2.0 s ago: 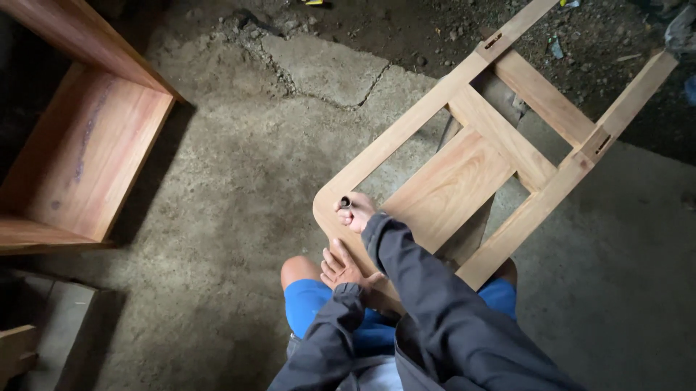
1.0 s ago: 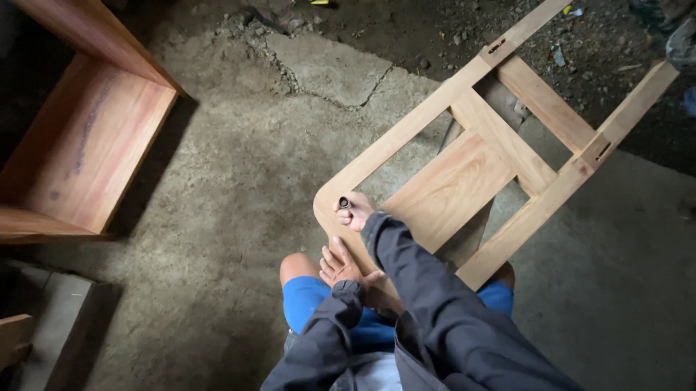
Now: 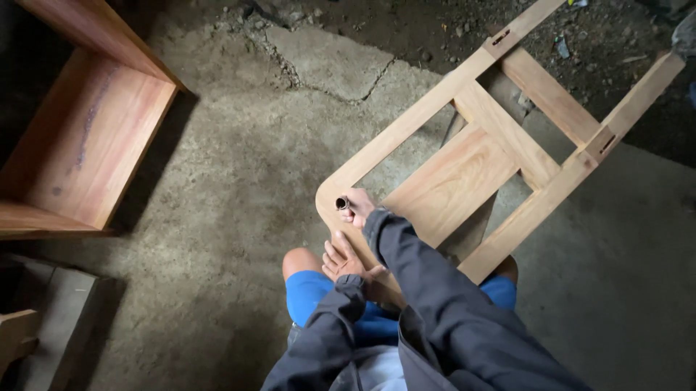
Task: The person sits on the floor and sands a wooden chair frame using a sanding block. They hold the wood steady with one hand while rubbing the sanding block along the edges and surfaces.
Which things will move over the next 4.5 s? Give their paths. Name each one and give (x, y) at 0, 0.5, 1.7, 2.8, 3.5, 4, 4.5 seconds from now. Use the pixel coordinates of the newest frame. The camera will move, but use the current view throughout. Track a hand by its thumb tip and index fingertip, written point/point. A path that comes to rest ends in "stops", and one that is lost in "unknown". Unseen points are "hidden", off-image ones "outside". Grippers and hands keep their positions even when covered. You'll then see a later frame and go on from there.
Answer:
rolled brown sandpaper tube: (344, 205) (353, 214) (376, 215) (367, 218) (361, 214) (359, 216) (358, 208)
right hand: (340, 199)/(337, 205) (345, 205)/(345, 217) (366, 221)/(361, 219) (359, 221)/(358, 219) (354, 220)/(353, 214) (345, 213)/(352, 214) (348, 209)/(350, 212)

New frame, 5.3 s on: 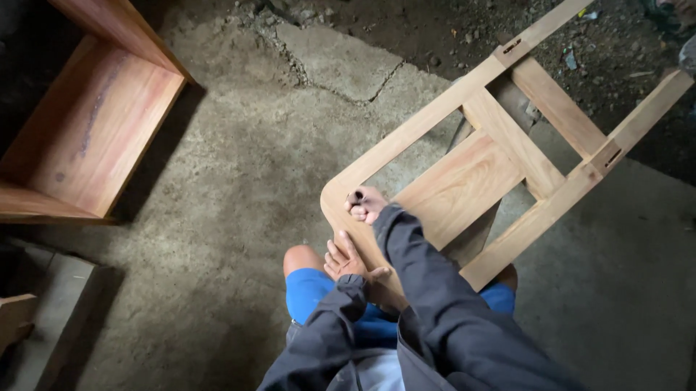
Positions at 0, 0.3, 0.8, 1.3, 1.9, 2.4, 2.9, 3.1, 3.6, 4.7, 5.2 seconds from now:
rolled brown sandpaper tube: (356, 199) (359, 193) (357, 199) (358, 193) (359, 199) (361, 196) (359, 199) (366, 207) (363, 209) (391, 214) (385, 214)
left hand: (378, 266)/(342, 231) (386, 273)/(343, 234) (379, 276)/(341, 234) (387, 273)/(341, 234) (384, 281)/(342, 235) (386, 277)/(343, 237) (388, 276)/(342, 236) (389, 276)/(343, 236) (390, 278)/(343, 237) (394, 275)/(347, 236) (397, 273)/(346, 236)
right hand: (346, 201)/(346, 206) (348, 199)/(348, 197) (346, 201)/(346, 201) (350, 199)/(353, 196) (348, 202)/(350, 198) (349, 201)/(351, 201) (348, 204)/(353, 199) (352, 201)/(357, 205) (349, 208)/(351, 214) (371, 216)/(387, 217) (372, 221)/(380, 220)

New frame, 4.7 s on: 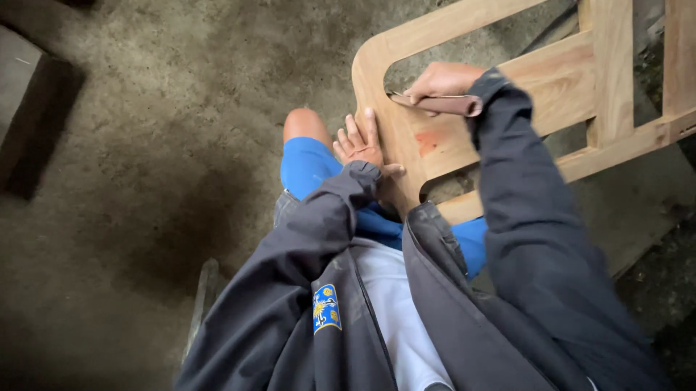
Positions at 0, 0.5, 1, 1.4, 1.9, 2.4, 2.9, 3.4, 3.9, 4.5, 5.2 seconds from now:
rolled brown sandpaper tube: (438, 104) (432, 102) (504, 115) (477, 106) (482, 108) (479, 131) (464, 184) (428, 211) (441, 217) (445, 213) (492, 224)
light wooden chair back frame: (549, 81) (552, 80) (551, 78) (554, 79) (548, 87) (548, 87) (548, 87) (548, 87) (548, 87) (548, 87) (533, 85)
left hand: (404, 174)/(368, 113) (408, 173)/(368, 114) (406, 146)/(387, 96) (407, 133)/(396, 117) (392, 37)/(402, 1) (441, 119)/(435, 99) (462, 136)/(463, 127) (427, 132)/(424, 146) (458, 122)/(446, 153) (474, 132)/(460, 162) (373, 150)/(355, 137)
right hand: (412, 98)/(432, 107) (412, 106)/(423, 107) (496, 97)/(484, 72) (476, 108)/(494, 91) (486, 109)/(499, 91) (488, 128)/(487, 105) (481, 189)/(473, 160) (446, 217)/(425, 214) (442, 223)/(429, 239) (445, 225)/(429, 235) (492, 223)/(483, 216)

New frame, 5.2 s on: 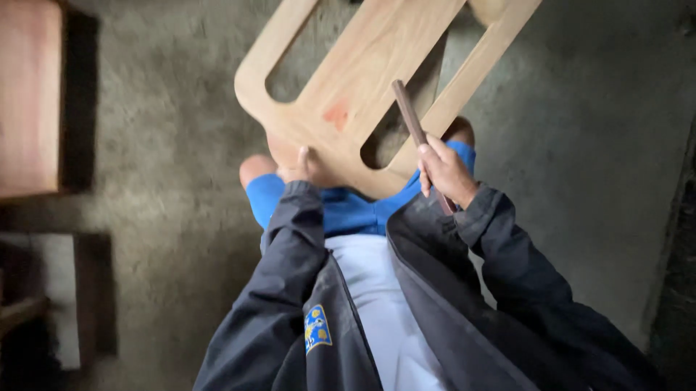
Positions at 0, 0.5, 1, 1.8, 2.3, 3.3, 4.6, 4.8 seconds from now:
rolled brown sandpaper tube: (423, 146) (396, 156) (357, 166) (357, 157) (367, 155) (352, 140) (358, 152) (341, 142)
light wooden chair back frame: (411, 16) (366, 76) (365, 72) (394, 61) (389, 59) (389, 54) (363, 64) (367, 55)
left hand: (305, 154)/(291, 155) (264, 122)/(252, 132) (279, 127)/(258, 136) (300, 138)/(282, 149) (308, 139)/(282, 148) (305, 138)/(281, 147) (280, 125)/(256, 137) (276, 124)/(254, 134)
right hand: (420, 145)/(412, 144) (395, 155)/(391, 131) (346, 155)/(346, 142) (339, 139)/(337, 152) (346, 144)/(343, 140) (338, 129)/(341, 130) (342, 144)/(335, 133) (323, 137)/(321, 146)

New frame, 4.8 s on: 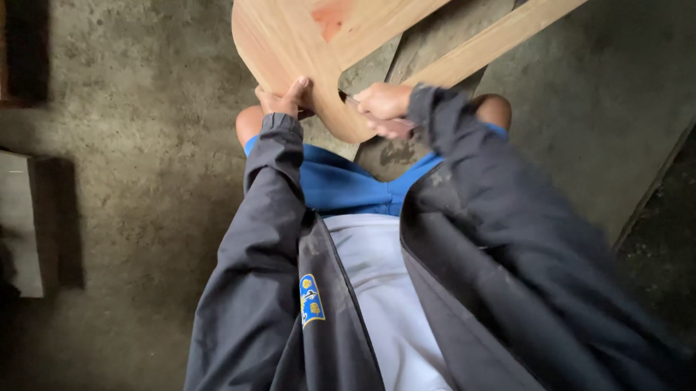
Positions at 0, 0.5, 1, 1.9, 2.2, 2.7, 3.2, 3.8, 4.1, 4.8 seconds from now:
rolled brown sandpaper tube: (381, 117) (400, 112) (382, 111) (404, 102) (388, 112) (383, 123) (384, 117) (378, 94) (375, 97) (376, 104)
light wooden chair back frame: (413, 7) (405, 18) outside outside outside outside outside outside outside outside
left hand: (303, 77)/(271, 82) (305, 79)/(273, 84) (304, 76)/(273, 81) (304, 76)/(275, 82) (314, 74)/(275, 79) (325, 83)/(286, 92) (323, 95)/(295, 107) (313, 99)/(303, 114) (330, 108)/(301, 114) (286, 101)/(294, 108)
right hand: (362, 108)/(356, 116) (376, 109)/(366, 107) (358, 106)/(368, 116) (377, 99)/(371, 99) (362, 107)/(372, 125) (359, 105)/(364, 114) (367, 99)/(370, 106) (367, 94)/(369, 93) (363, 103)/(371, 97) (367, 92)/(363, 102)

